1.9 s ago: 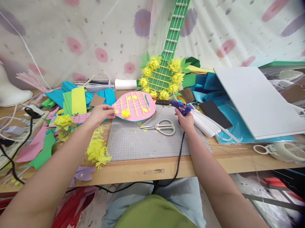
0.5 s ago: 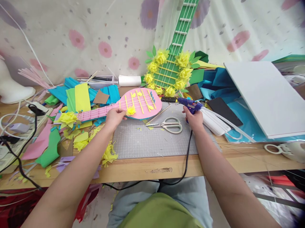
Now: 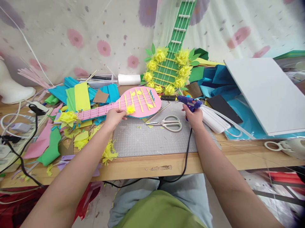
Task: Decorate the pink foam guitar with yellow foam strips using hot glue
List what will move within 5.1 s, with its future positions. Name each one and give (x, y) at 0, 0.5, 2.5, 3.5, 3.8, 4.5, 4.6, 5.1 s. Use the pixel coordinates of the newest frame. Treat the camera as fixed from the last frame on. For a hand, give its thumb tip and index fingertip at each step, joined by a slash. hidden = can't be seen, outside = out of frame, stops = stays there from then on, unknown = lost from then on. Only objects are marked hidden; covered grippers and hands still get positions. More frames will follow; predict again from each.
small yellow foam strip: hidden hidden hidden (149, 101) (149, 101) (149, 95) (150, 95) (156, 108)
left hand: (128, 113)/(127, 114) (129, 113)/(128, 114) (127, 104)/(124, 99) (148, 105)/(149, 106) (148, 104)/(148, 105) (147, 97)/(147, 98) (149, 97)/(148, 97) (156, 110)/(155, 110)

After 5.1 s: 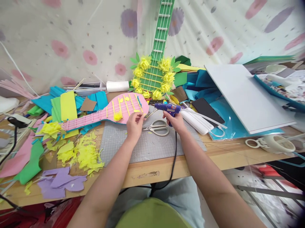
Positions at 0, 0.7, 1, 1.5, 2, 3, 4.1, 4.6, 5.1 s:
blue hot glue gun: (169, 109) (159, 115) (158, 116) (159, 115) (162, 112) (171, 111) stops
small yellow foam strip: (142, 115) (138, 116) (137, 117) (138, 116) (139, 117) (133, 115) (133, 118) stops
left hand: (143, 116)/(142, 116) (137, 117)/(137, 117) (138, 117)/(137, 117) (139, 117)/(138, 118) (140, 118)/(139, 118) (135, 114)/(132, 114) (120, 114)/(120, 111) (122, 119)/(124, 114) (96, 112)/(100, 116)
right hand: (163, 111)/(165, 117) (155, 120)/(158, 122) (154, 121)/(157, 122) (154, 120)/(157, 122) (158, 116)/(160, 119) (165, 124)/(174, 126) (133, 120)/(134, 119) stops

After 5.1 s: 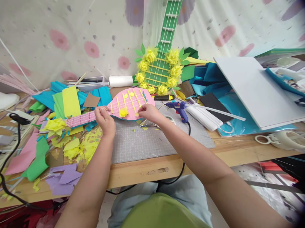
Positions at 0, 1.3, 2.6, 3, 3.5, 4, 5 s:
small yellow foam strip: (137, 115) (129, 113) (126, 111) (127, 112) stops
left hand: (101, 107)/(106, 111) (124, 112)/(125, 106) (124, 116)/(125, 107) (123, 116)/(126, 106) (123, 117)/(125, 106) (118, 117)/(122, 105) (111, 114)/(112, 106)
right hand: (140, 116)/(138, 114) (131, 116)/(132, 113) (127, 115)/(129, 111) (131, 114)/(131, 111) (131, 118)/(127, 116) (131, 118)/(128, 116) (137, 119)/(129, 112)

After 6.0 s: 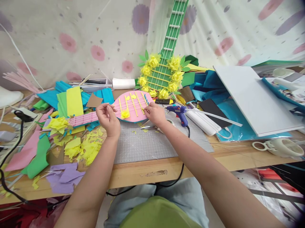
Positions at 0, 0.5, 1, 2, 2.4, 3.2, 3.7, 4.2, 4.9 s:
blue hot glue gun: (179, 111) (179, 111) (179, 111) (180, 110) (176, 108) (167, 115) (167, 115) (185, 106) (179, 110)
small yellow foam strip: (144, 110) (146, 109) (151, 112) (144, 116) stops
left hand: (109, 105)/(108, 106) (125, 105)/(122, 102) (151, 109)/(150, 109) (146, 115)/(144, 114) (145, 115)/(143, 116) (145, 117)/(143, 117) (146, 118)/(144, 118) (147, 116)/(145, 116) (144, 114)/(142, 114)
right hand: (145, 109)/(144, 111) (147, 108)/(147, 109) (156, 112)/(152, 112) (180, 118)/(189, 120) (172, 113)/(174, 113) (162, 120)/(165, 123) (161, 119)/(164, 122) (178, 108)/(175, 114) (177, 115)/(184, 113)

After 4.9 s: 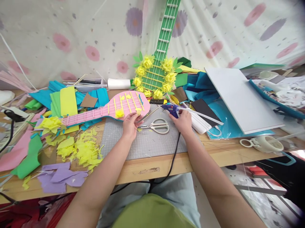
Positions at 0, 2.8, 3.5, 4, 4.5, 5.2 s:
small yellow foam strip: (138, 114) (124, 113) (122, 113) (123, 113) (121, 113) hidden
left hand: (138, 113)/(136, 114) (120, 113)/(120, 113) (120, 113)/(121, 113) (121, 111)/(122, 112) (104, 94)/(111, 94) (137, 110)/(135, 116)
right hand: (170, 114)/(177, 113) (123, 111)/(122, 106) (124, 115)/(122, 110) (126, 111)/(126, 109) (148, 105)/(146, 102) (141, 110)/(140, 111)

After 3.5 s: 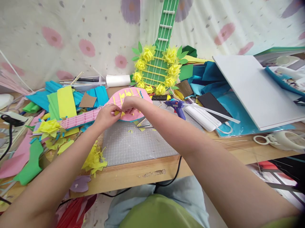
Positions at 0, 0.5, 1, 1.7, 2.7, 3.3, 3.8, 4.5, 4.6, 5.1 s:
blue hot glue gun: (177, 106) (177, 106) (177, 106) (177, 106) (177, 106) (177, 107) (177, 104) (163, 113) stops
small yellow foam strip: hidden hidden (141, 108) (140, 109) (140, 113) (136, 115) stops
left hand: (120, 113)/(122, 113) (121, 111)/(122, 111) (100, 93)/(109, 93) (138, 110)/(136, 116) (141, 112)/(136, 113) (142, 115)/(134, 113) (141, 115)/(129, 109) (140, 114)/(130, 112) stops
right hand: (124, 115)/(122, 110) (127, 111)/(126, 108) (150, 102)/(148, 100) (143, 108)/(141, 109) (145, 115)/(140, 114) (179, 117)/(188, 121) (171, 107)/(174, 110) (158, 119)/(159, 119) (158, 119)/(158, 118) (157, 118)/(157, 116)

